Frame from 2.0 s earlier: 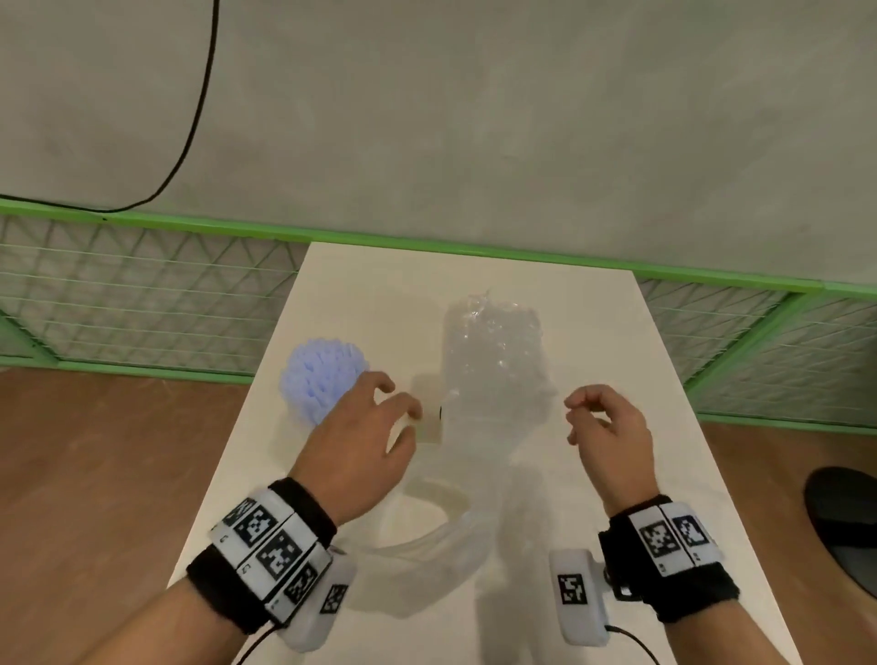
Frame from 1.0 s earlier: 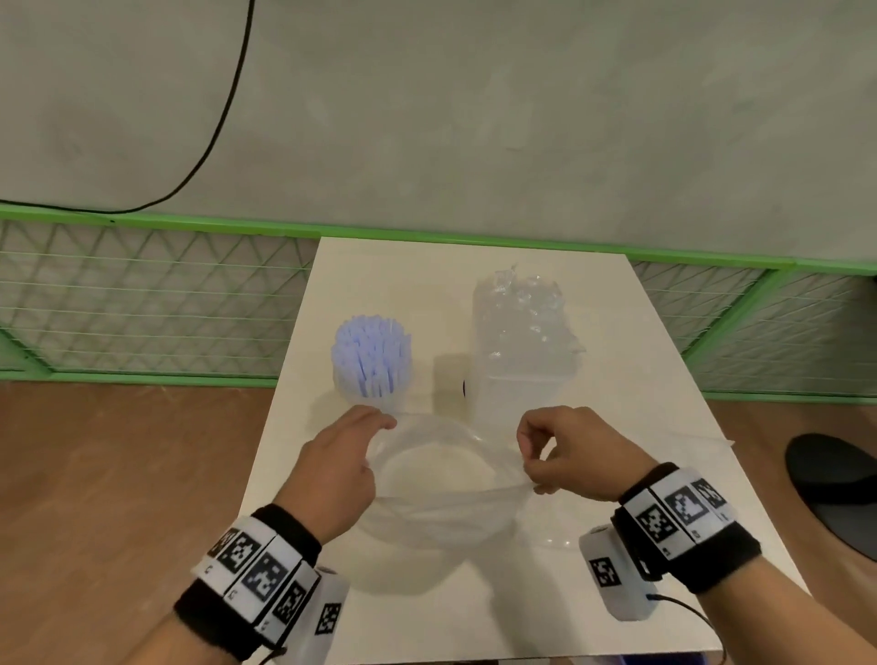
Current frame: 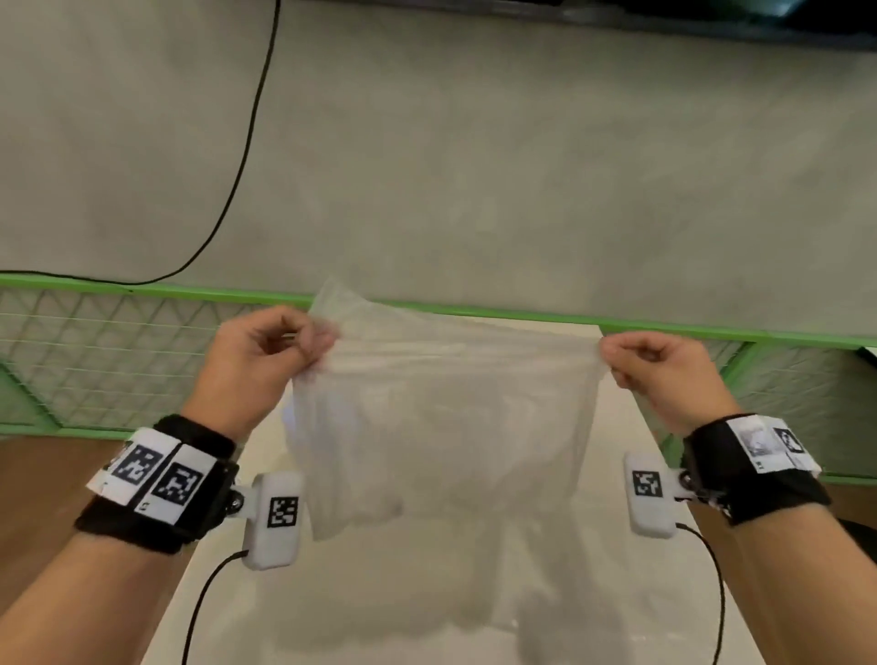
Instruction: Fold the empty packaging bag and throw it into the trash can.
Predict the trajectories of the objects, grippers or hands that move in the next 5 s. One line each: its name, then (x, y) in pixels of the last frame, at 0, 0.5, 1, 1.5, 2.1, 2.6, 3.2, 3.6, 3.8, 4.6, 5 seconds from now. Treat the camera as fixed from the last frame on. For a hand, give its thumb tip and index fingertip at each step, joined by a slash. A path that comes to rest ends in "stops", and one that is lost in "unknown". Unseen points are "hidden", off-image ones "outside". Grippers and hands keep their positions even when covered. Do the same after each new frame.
clear plastic packaging bag: (445, 418) (464, 393) (461, 373) (436, 366) (436, 390) (414, 373) (421, 355) (414, 369) (418, 391) (423, 373) (417, 327)
left hand: (330, 345)/(320, 350) (378, 418)/(365, 311) (385, 424)/(382, 309) (461, 384)/(430, 304) (394, 415)/(435, 316) (371, 405)/(376, 296) (394, 396)/(375, 319) (368, 370)/(380, 362) (362, 365)/(371, 328) (389, 421)/(370, 362) (404, 415)/(364, 335)
right hand: (601, 349)/(601, 344) (570, 387)/(608, 328) (509, 395)/(571, 314) (460, 404)/(441, 338) (544, 338)/(449, 345) (499, 326)/(511, 314) (458, 346)/(448, 335) (463, 361)/(449, 337) (482, 353)/(460, 345) (485, 343)/(473, 293) (509, 296)/(490, 309)

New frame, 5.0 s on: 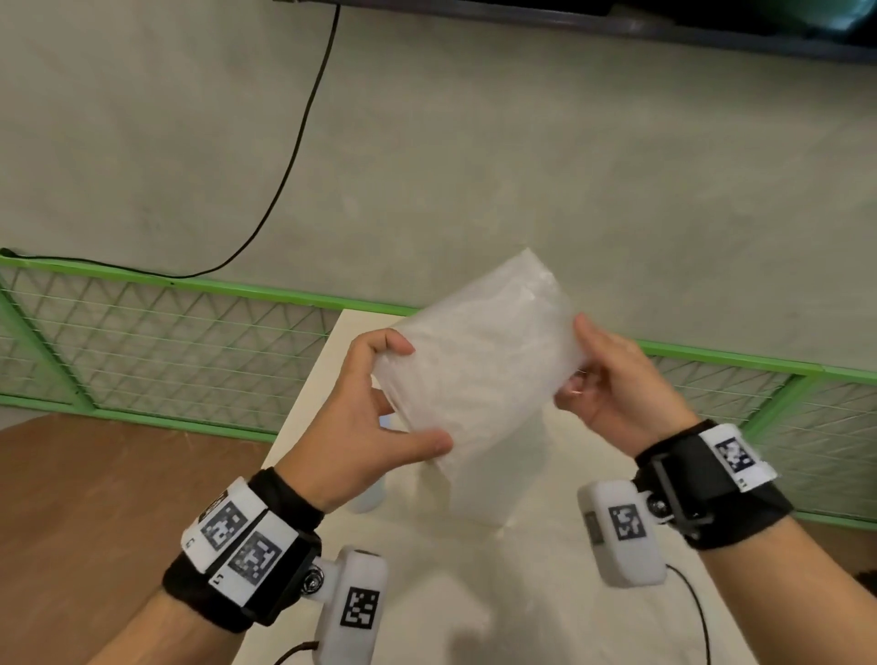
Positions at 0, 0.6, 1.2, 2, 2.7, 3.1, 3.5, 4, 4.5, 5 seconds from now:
clear plastic packaging bag: (480, 359) (495, 430) (522, 430) (529, 427) (426, 551) (435, 553) (498, 589) (465, 546) (445, 519) hidden
clear plastic bag with white label: hidden hidden hidden hidden (608, 612) (586, 555) (600, 575) (572, 531) (559, 503) (570, 446)
left hand: (450, 445)/(412, 356) (450, 418)/(467, 395) (498, 435)/(487, 409) (549, 438)/(548, 379) (421, 557)/(441, 520) (443, 557)/(440, 519) (551, 549)/(558, 552) (516, 521)/(519, 507) (484, 478)/(513, 463) (483, 429)/(496, 410)
right hand: (569, 326)/(545, 337) (522, 414)/(508, 419) (564, 417)/(538, 392) (563, 350)/(574, 384) outside/(566, 647) (647, 514)/(637, 510) (673, 461)/(653, 462) (655, 507)/(634, 459) (651, 465)/(630, 457) (666, 424)/(659, 409)

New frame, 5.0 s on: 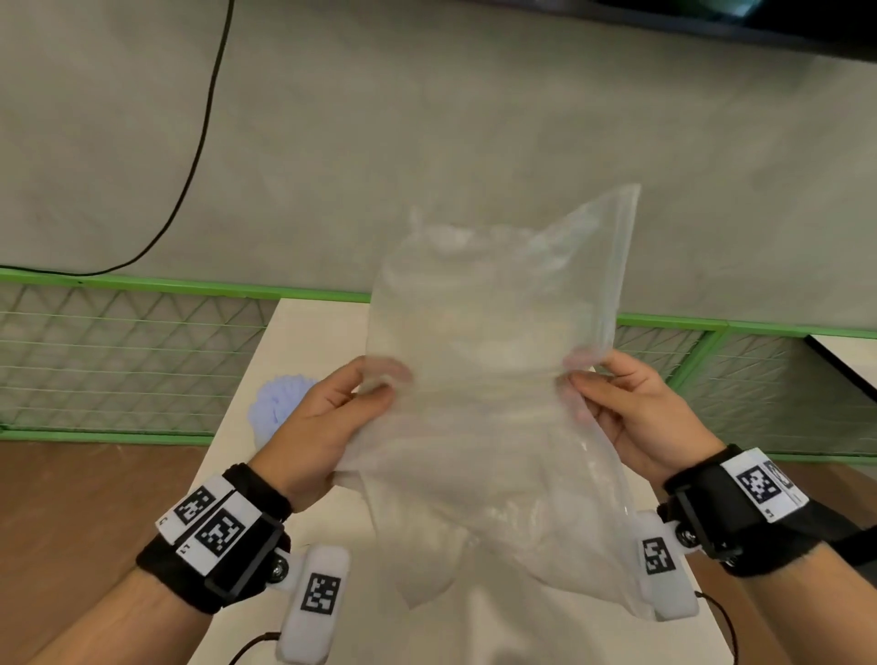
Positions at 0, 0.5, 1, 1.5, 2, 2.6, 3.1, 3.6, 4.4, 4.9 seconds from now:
clear plastic bag with white label: (493, 404) (486, 426) (487, 415) (480, 401) (479, 389) (444, 374) (446, 432) (433, 436) (459, 406) (466, 395)
left hand: (407, 396)/(417, 376) (416, 460)/(404, 370) (403, 492)/(413, 360) (449, 496)/(429, 341) (437, 407)/(429, 346) (441, 411)/(441, 349) (444, 441)/(444, 357) (430, 442)/(448, 358) (440, 390)/(457, 364) (419, 385)/(400, 423)
right hand: (574, 374)/(567, 361) (576, 381)/(568, 369) (568, 484)/(549, 328) (492, 440)/(543, 304) (485, 432)/(547, 293) (450, 432)/(467, 325) (522, 404)/(466, 356) (471, 410)/(451, 393) (449, 399)/(450, 310) (476, 344)/(472, 350)

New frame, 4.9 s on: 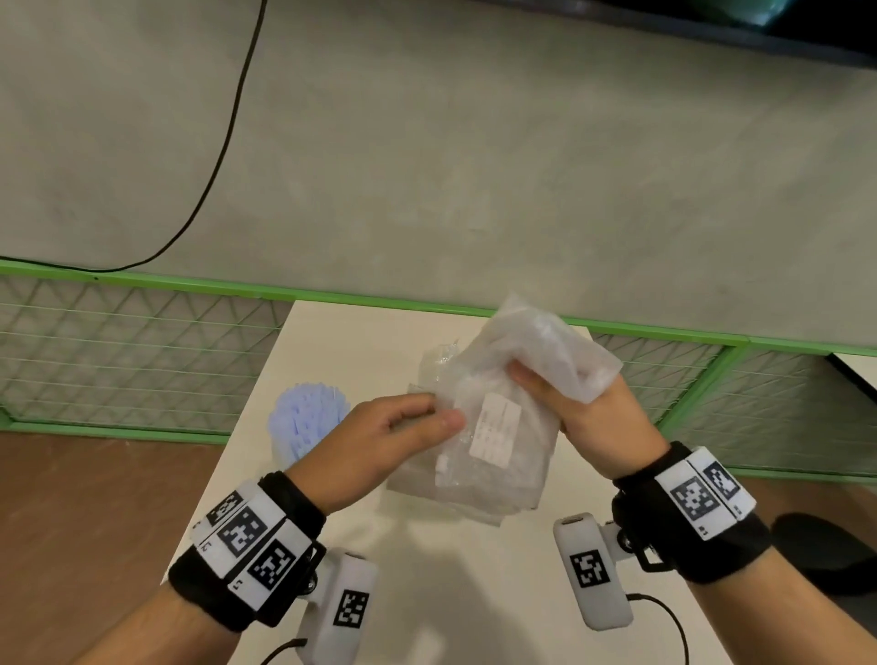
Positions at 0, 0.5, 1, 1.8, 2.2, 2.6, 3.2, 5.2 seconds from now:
clear plastic bag with white label: (504, 418) (477, 454) (451, 441) (444, 417) (461, 432) (468, 450) (476, 419) hidden
left hand: (465, 412)/(443, 450) (449, 426)/(479, 417) (447, 423)/(456, 411) (474, 426)/(458, 390) (477, 414)/(458, 358) (460, 440)/(458, 431) (471, 420)/(486, 379) unknown
right hand: (518, 365)/(511, 370) (484, 408)/(458, 374) (518, 447)/(463, 352) (472, 354)/(463, 363) (476, 349)/(496, 387) (470, 346)/(498, 393) (512, 359)/(452, 378) unknown

